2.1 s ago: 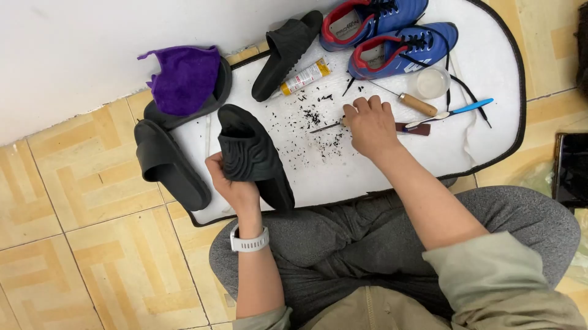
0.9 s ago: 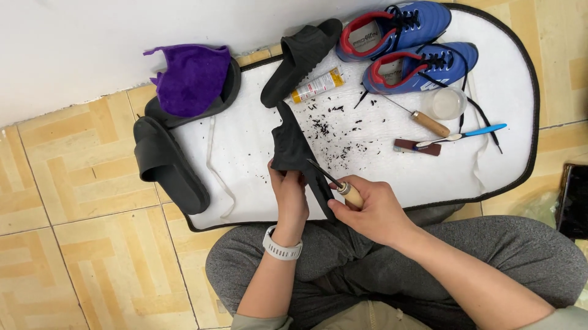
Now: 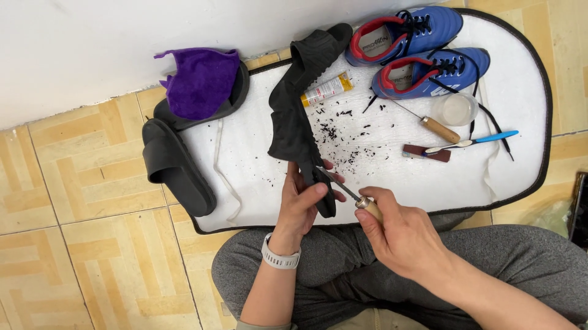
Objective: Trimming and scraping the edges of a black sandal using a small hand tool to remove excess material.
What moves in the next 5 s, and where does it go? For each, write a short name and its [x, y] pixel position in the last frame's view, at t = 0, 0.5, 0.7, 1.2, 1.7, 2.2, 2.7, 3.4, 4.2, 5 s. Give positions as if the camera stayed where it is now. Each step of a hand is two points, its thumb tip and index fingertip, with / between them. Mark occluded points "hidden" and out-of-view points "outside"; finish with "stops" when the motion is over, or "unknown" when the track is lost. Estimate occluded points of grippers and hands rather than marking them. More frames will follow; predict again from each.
black ridged slide sandal: [300, 147] [292, 149] [289, 150] [274, 151] [268, 152] [289, 153] [292, 153] [276, 155] [269, 160] [265, 165]
wooden-handled carving tool: [360, 201] [356, 215] [353, 216] [353, 226] [353, 224] [350, 215] [343, 220] [339, 225] [328, 217] [325, 216]
left hand: [326, 185]/[317, 158] [329, 201]/[311, 160] [323, 199]/[307, 156] [293, 184]/[294, 157] [296, 184]/[290, 158] [315, 190]/[308, 160] [294, 184]/[308, 163] [279, 175]/[292, 165] [277, 180]/[284, 168] [278, 190]/[283, 173]
right hand: [362, 215]/[365, 191] [358, 229]/[363, 210] [354, 231]/[359, 210] [357, 243]/[359, 220] [357, 239]/[359, 219] [352, 230]/[356, 210] [347, 226]/[332, 214] [343, 241]/[336, 218] [335, 239]/[332, 211] [332, 240]/[327, 214]

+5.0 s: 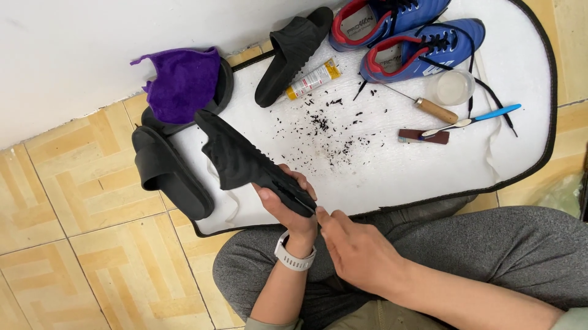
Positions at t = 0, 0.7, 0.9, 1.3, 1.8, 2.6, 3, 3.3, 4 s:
black ridged slide sandal: [251, 165] [254, 157] [255, 158] [251, 162] [249, 164] [283, 130] [293, 134] [291, 140] [277, 142]
wooden-handled carving tool: [317, 213] [321, 217] [322, 215] [327, 226] [318, 217] [344, 192] [350, 197] [348, 206] [340, 209]
left hand: [265, 190]/[271, 171] [259, 178]/[269, 164] [268, 181]/[274, 168] [263, 185]/[270, 170] [265, 188]/[268, 169] [291, 151]/[285, 133] [296, 154]/[288, 138] [295, 154]/[294, 140] [284, 157]/[284, 148]
right hand: [326, 236]/[318, 210] [330, 243]/[326, 214] [336, 241]/[326, 210] [325, 236]/[315, 222] [330, 237]/[323, 210] [349, 198]/[343, 197] [354, 199]/[343, 198] [352, 213]/[330, 187] [348, 225]/[332, 186]

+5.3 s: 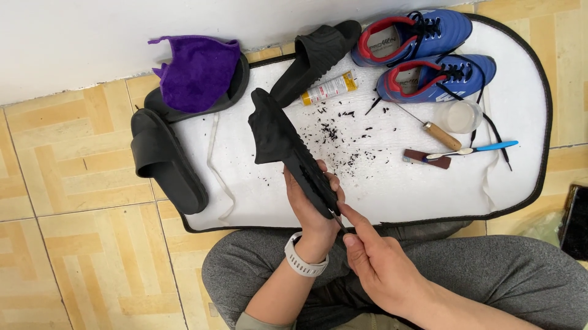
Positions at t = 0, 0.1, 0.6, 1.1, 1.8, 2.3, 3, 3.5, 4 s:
black ridged slide sandal: [290, 151] [291, 152] [293, 154] [297, 156] [296, 150] [300, 155] [298, 151] [301, 155] [303, 152]
left hand: [294, 167]/[309, 164] [294, 167]/[311, 166] [297, 170]/[322, 170] [303, 174]/[319, 170] [295, 167]/[322, 168] [301, 170]/[327, 171] [303, 168]/[323, 170] [304, 171]/[330, 172] [306, 168]/[331, 172]
right hand: [350, 240]/[340, 203] [349, 239]/[339, 201] [345, 239]/[341, 190] [346, 230]/[341, 195] [348, 237]/[336, 197] [346, 233]/[336, 198] [348, 233]/[334, 196] [345, 226]/[337, 210] [348, 232]/[337, 198]

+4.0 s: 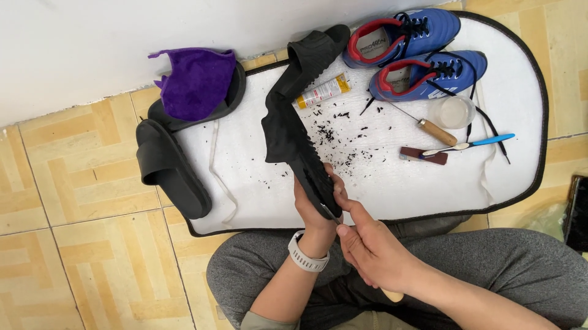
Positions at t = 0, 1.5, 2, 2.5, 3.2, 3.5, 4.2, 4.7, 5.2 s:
black ridged slide sandal: [298, 154] [302, 157] [300, 154] [303, 155] [297, 151] [302, 153] [319, 123] [296, 122] [298, 121]
wooden-handled carving tool: [338, 224] [339, 211] [339, 216] [339, 211] [342, 212] [342, 206] [367, 172] [342, 170] [340, 167]
left hand: [301, 169]/[325, 172] [311, 174]/[325, 172] [307, 171]/[319, 168] [317, 176]/[317, 168] [305, 167]/[312, 165] [309, 170]/[315, 160] [314, 150]/[283, 119] [296, 145]/[264, 120] [298, 143]/[266, 124]
right hand: [341, 229]/[330, 197] [341, 214]/[339, 213] [341, 219]/[334, 204] [339, 214]/[332, 202] [346, 214]/[335, 199] [343, 207]/[338, 202] [380, 178]/[376, 182] [353, 178]/[349, 173] [351, 177]/[343, 169]

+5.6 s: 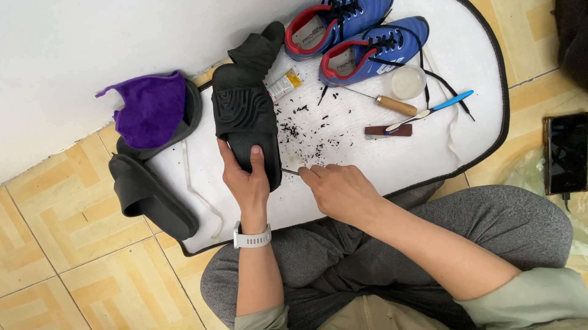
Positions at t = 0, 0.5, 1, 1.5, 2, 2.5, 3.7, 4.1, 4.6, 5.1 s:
black ridged slide sandal: [248, 126] [243, 124] [242, 123] [247, 123] [239, 123] [242, 123] [241, 126] [246, 134] [259, 149] [240, 165]
wooden-handled carving tool: [298, 173] [301, 180] [302, 162] [301, 162] [300, 175] [300, 170] [300, 184] [312, 185] [305, 201] [307, 203]
left hand: [253, 148]/[217, 136] [251, 144]/[216, 136] [250, 145]/[214, 135] [255, 145]/[220, 136] [248, 144]/[214, 137] [250, 143]/[217, 137] [249, 142]/[215, 138] [239, 156]/[258, 141] [266, 175]/[288, 154] [252, 182]/[291, 153]
right hand: [312, 180]/[304, 174] [320, 187]/[313, 184] [316, 170]/[309, 162] [313, 168]/[307, 162] [316, 183]/[307, 176] [314, 178]/[308, 171] [312, 192]/[306, 186] [320, 190]/[313, 188] [301, 203]/[287, 185] [308, 198]/[289, 185]

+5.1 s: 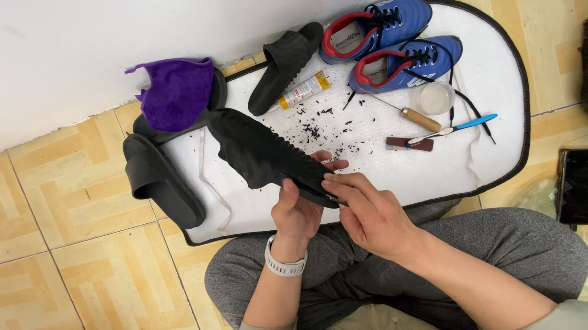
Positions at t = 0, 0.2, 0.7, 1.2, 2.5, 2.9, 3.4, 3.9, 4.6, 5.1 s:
black ridged slide sandal: [271, 158] [268, 154] [261, 157] [262, 160] [265, 159] [259, 156] [270, 155] stops
wooden-handled carving tool: [342, 204] [350, 210] [322, 225] [319, 224] [322, 222] [321, 220] [323, 220] [323, 221] [325, 218] [324, 211]
left hand: [283, 177]/[321, 152] [259, 169]/[304, 161] [243, 174]/[285, 165] [245, 175]/[285, 166] [254, 179]/[292, 168] [253, 179]/[289, 166] [258, 177]/[302, 170] [258, 178]/[299, 169] [264, 177]/[303, 170] [271, 183]/[304, 171]
right hand: [343, 198]/[325, 183] [335, 214]/[331, 188] [328, 234]/[329, 230] [325, 234]/[334, 236] [327, 231]/[327, 234] [327, 229]/[331, 235] [329, 227]/[331, 234] [327, 229]/[340, 238] [329, 225]/[338, 233] [328, 220]/[335, 227]

